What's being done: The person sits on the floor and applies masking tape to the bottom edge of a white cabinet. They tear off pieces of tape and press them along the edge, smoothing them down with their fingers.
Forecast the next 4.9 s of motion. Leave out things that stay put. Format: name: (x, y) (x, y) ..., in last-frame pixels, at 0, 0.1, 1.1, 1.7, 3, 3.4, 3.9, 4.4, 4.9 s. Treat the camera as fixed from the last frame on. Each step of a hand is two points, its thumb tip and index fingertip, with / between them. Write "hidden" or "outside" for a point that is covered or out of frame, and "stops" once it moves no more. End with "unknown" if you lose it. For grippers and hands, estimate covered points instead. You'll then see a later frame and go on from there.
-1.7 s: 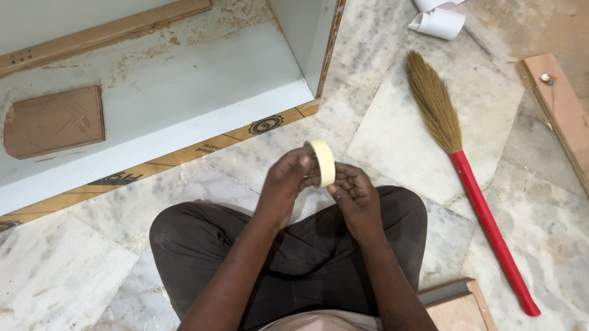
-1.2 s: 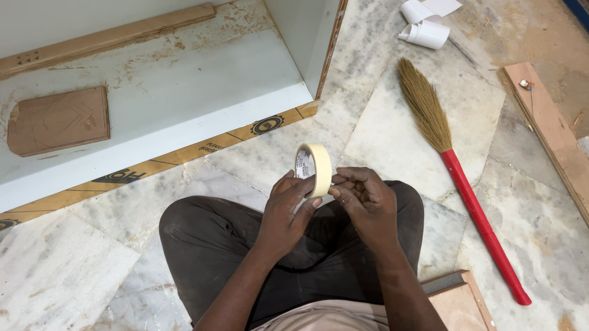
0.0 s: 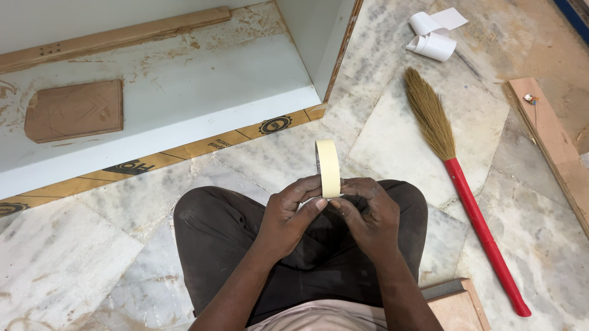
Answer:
masking tape roll: (328, 169) (329, 170) (323, 174) (324, 171) (313, 171) (312, 173) (321, 179) (315, 171) (322, 180)
left hand: (322, 201)/(328, 179) (323, 201)/(331, 181) (319, 194)/(321, 177) (313, 169)/(319, 157) (325, 199)/(327, 177) (325, 199)/(326, 176) (321, 206)/(327, 174) (317, 200)/(327, 172) (325, 210)/(333, 177)
right hand: (332, 200)/(343, 190) (334, 200)/(344, 191) (363, 172)/(351, 183) (335, 192)/(338, 172) (340, 191)/(335, 184) (337, 184)/(338, 178) (347, 177)/(348, 171) (340, 183)/(342, 176) (343, 174)/(348, 169)

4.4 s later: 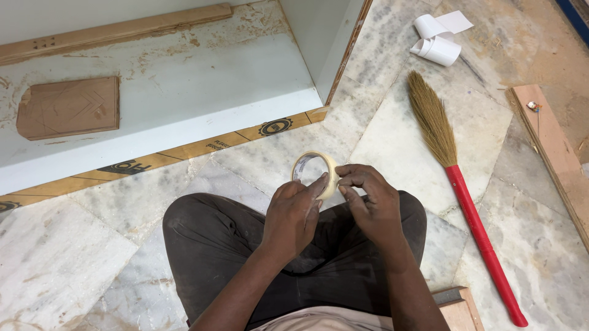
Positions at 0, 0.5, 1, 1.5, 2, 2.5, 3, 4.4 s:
masking tape roll: (314, 176) (321, 185) (302, 187) (295, 187) (300, 192) (293, 187) (293, 189) (281, 171)
strip of masking tape: hidden hidden (323, 191) (323, 188) (320, 190) (314, 194) (308, 196) (327, 146)
left hand: (315, 206)/(326, 177) (323, 215)/(332, 182) (305, 196)/(304, 178) (302, 201)/(303, 179) (300, 201)/(304, 183) (290, 197)/(298, 174) (288, 195)/(296, 167) (331, 148)/(314, 150)
right hand: (339, 188)/(341, 181) (342, 179)/(347, 174) (342, 185)/(342, 182) (344, 182)/(340, 179) (338, 180)/(352, 167) (335, 189)/(344, 178) (326, 195)/(335, 189) (332, 144)/(340, 135)

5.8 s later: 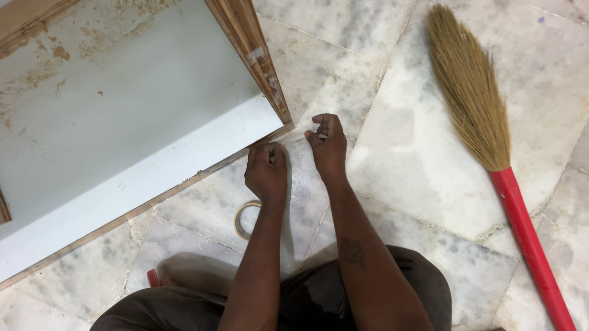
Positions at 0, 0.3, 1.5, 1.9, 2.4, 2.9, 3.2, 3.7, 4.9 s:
strip of masking tape: (294, 138) (290, 135) (294, 132) (297, 135) (301, 134) (311, 120) (318, 121) (321, 116) (316, 123)
left hand: (279, 147)/(275, 148) (278, 145)/(274, 148) (280, 144)/(274, 160) (290, 147)/(278, 166) (287, 142)/(277, 156) (293, 170)/(299, 158) (301, 161)/(310, 146) (309, 158)/(316, 137) (306, 160)/(313, 140)
right hand: (306, 133)/(316, 119) (303, 134)/(307, 120) (310, 127)/(311, 120) (310, 122)/(312, 116) (310, 123)/(313, 116) (317, 118)/(316, 108) (324, 115)/(323, 109) (320, 107)/(320, 106) (324, 139)/(312, 104)

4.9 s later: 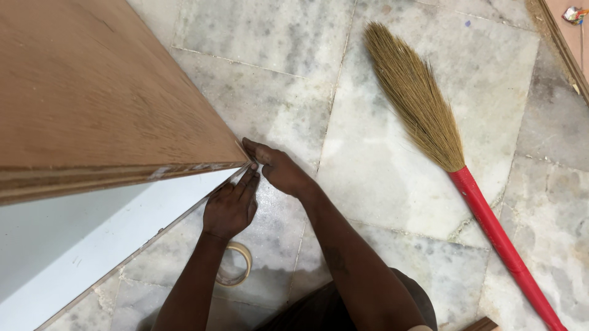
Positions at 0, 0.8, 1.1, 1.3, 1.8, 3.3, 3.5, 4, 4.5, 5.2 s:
masking tape roll: (231, 263) (231, 263) (231, 263) (231, 263) (231, 263) (231, 263) (231, 260) outside outside outside
strip of masking tape: (250, 160) (240, 151) (238, 147) (238, 147) (238, 147) hidden hidden hidden hidden hidden
left hand: (253, 196)/(255, 175) (250, 193)/(251, 174) (245, 194)/(249, 172) (246, 193)/(251, 171) (250, 189)/(253, 168) (241, 270)/(236, 251) (236, 268)/(231, 255) outside outside outside
right hand: (266, 171)/(244, 139) (246, 165)/(226, 127) (253, 150)/(245, 131) (254, 165)/(238, 140) (253, 151)/(244, 123) (242, 197)/(242, 185) (264, 239)/(263, 233) outside outside outside

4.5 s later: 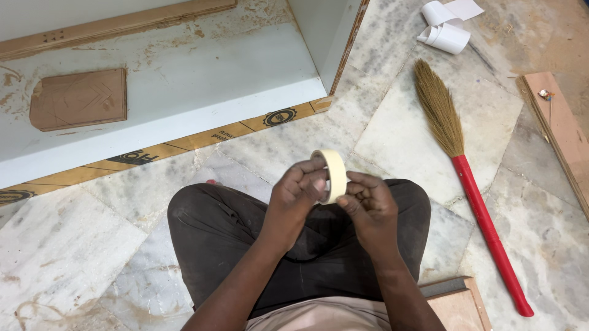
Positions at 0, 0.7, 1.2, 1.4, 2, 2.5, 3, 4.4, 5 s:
masking tape roll: (329, 177) (320, 174) (326, 175) (322, 176) (316, 176) (315, 176) (315, 175) (310, 176) (303, 177)
left hand: (322, 180)/(325, 162) (309, 181)/(314, 158) (331, 207)/(328, 180) (328, 209)/(332, 186) (328, 208)/(332, 183) (327, 207)/(331, 182) (327, 205)/(329, 180) (318, 192)/(314, 181) (307, 190)/(306, 183)
right hand: (340, 199)/(348, 177) (336, 207)/(342, 182) (338, 201)/(345, 186) (335, 201)/(345, 189) (335, 196)/(343, 188) (333, 195)/(341, 187) (331, 193)/(343, 188) (340, 186)/(342, 177) (343, 176)/(351, 174)

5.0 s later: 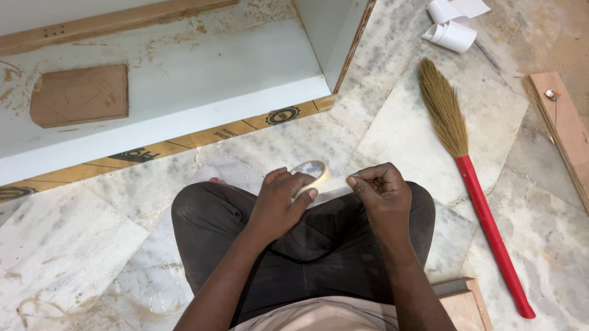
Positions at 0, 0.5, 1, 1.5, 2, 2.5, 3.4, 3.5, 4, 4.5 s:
masking tape roll: (309, 178) (309, 179) (313, 172) (301, 163) (292, 157) stops
strip of masking tape: (335, 184) (328, 190) (326, 181) (377, 129) (332, 122) (325, 121) (320, 126) (320, 126) (320, 130) (324, 130)
left hand: (313, 192)/(312, 184) (308, 189)/(308, 182) (305, 173)/(313, 173) (299, 167)/(292, 162) (330, 124)/(322, 123) (318, 123)/(316, 122) (314, 127)/(311, 128) (315, 126)/(311, 128) (313, 129)/(307, 131) (314, 141)/(328, 131)
right hand: (350, 179)/(358, 177) (346, 189)/(348, 179) (343, 189)/(345, 184) (380, 128)/(383, 122) (334, 123)/(340, 118) (327, 124)/(331, 122) stops

